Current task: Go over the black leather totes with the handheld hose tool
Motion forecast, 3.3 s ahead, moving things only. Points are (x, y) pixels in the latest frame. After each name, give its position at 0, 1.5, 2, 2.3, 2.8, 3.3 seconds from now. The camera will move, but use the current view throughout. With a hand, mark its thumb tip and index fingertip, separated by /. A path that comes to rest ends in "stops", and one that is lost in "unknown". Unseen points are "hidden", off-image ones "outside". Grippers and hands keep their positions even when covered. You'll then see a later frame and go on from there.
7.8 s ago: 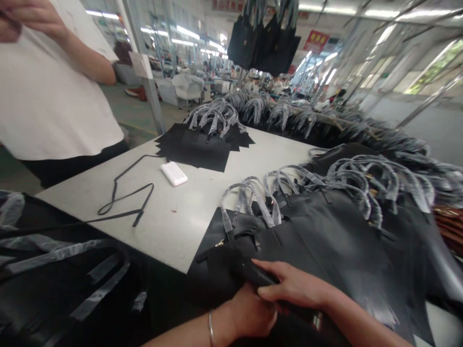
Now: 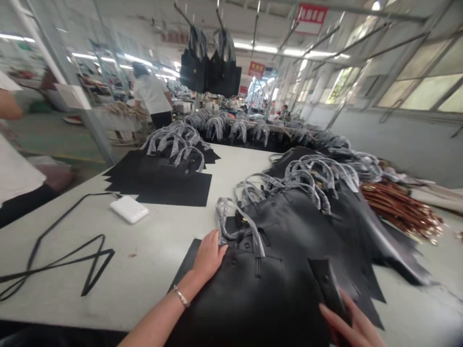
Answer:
black handheld hose tool: hidden hidden hidden (318, 296) (321, 298) (305, 296)
black leather tote with wrapped handle: (242, 299) (226, 261) (257, 296) (261, 319) (261, 323) (258, 324)
left hand: (223, 244)/(219, 232) (257, 258)/(254, 250) (269, 247)/(270, 253) (267, 254)/(267, 262) (267, 255)/(267, 264) (242, 252)/(247, 247)

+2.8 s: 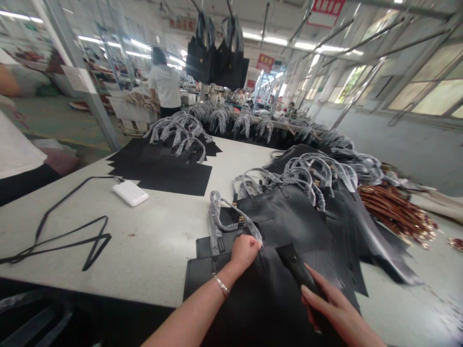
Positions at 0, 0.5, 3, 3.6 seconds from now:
black handheld hose tool: (304, 284) (288, 281) (269, 276) (225, 292)
left hand: (258, 244)/(257, 253) (234, 239)/(239, 235) (219, 286)/(219, 259) (214, 291)/(216, 283)
right hand: (299, 284)/(299, 265) (285, 286)/(284, 264) (270, 281)/(271, 264) (226, 293)/(227, 267)

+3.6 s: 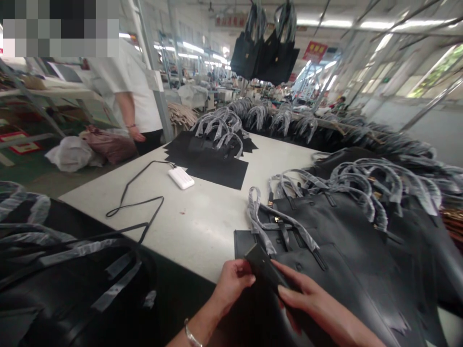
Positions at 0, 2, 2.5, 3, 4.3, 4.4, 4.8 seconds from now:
black handheld hose tool: (273, 284) hidden outside outside (372, 340) (376, 333) (398, 341)
black leather tote with wrapped handle: (289, 307) (266, 293) (303, 272) hidden (290, 306) stops
left hand: (258, 280)/(258, 274) (258, 246)/(260, 239) (324, 203)/(311, 183) unknown

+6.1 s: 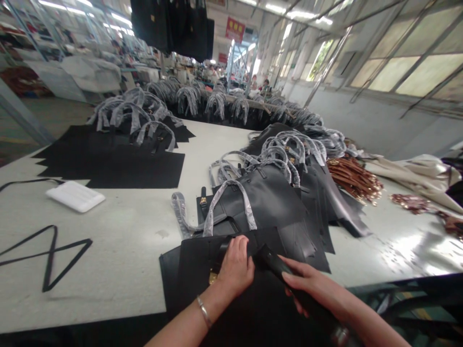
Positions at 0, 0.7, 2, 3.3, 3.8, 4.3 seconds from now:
black handheld hose tool: (291, 282) (308, 266) (260, 268) (259, 284) stops
black leather tote with wrapped handle: (233, 291) (237, 286) (231, 293) (229, 303) (232, 304) (235, 300)
left hand: (247, 257)/(250, 240) (250, 258)/(252, 241) (220, 236)/(217, 231) (224, 255)/(231, 263) (228, 251)/(235, 264) (229, 256)/(235, 261)
right hand: (280, 270)/(272, 256) (294, 241)/(295, 246) (246, 254)/(241, 246) (259, 291)/(254, 264) (265, 284)/(254, 263) (259, 279)/(252, 257)

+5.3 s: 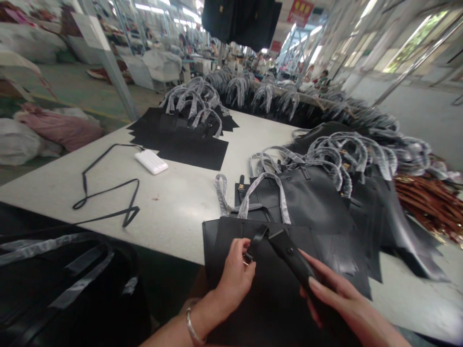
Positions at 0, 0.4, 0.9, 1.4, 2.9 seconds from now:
black handheld hose tool: (304, 272) (287, 282) (286, 283) (286, 264) outside
black leather tote with wrapped handle: (266, 281) (266, 282) (264, 282) (254, 280) (264, 268)
left hand: (254, 262)/(255, 243) (248, 264)/(252, 253) (261, 262)/(267, 260) (229, 214)/(232, 208) (241, 218)/(234, 216)
right hand: (306, 275)/(297, 253) (295, 292)/(284, 264) (297, 296)/(282, 267) (287, 262)/(282, 245) outside/(394, 328)

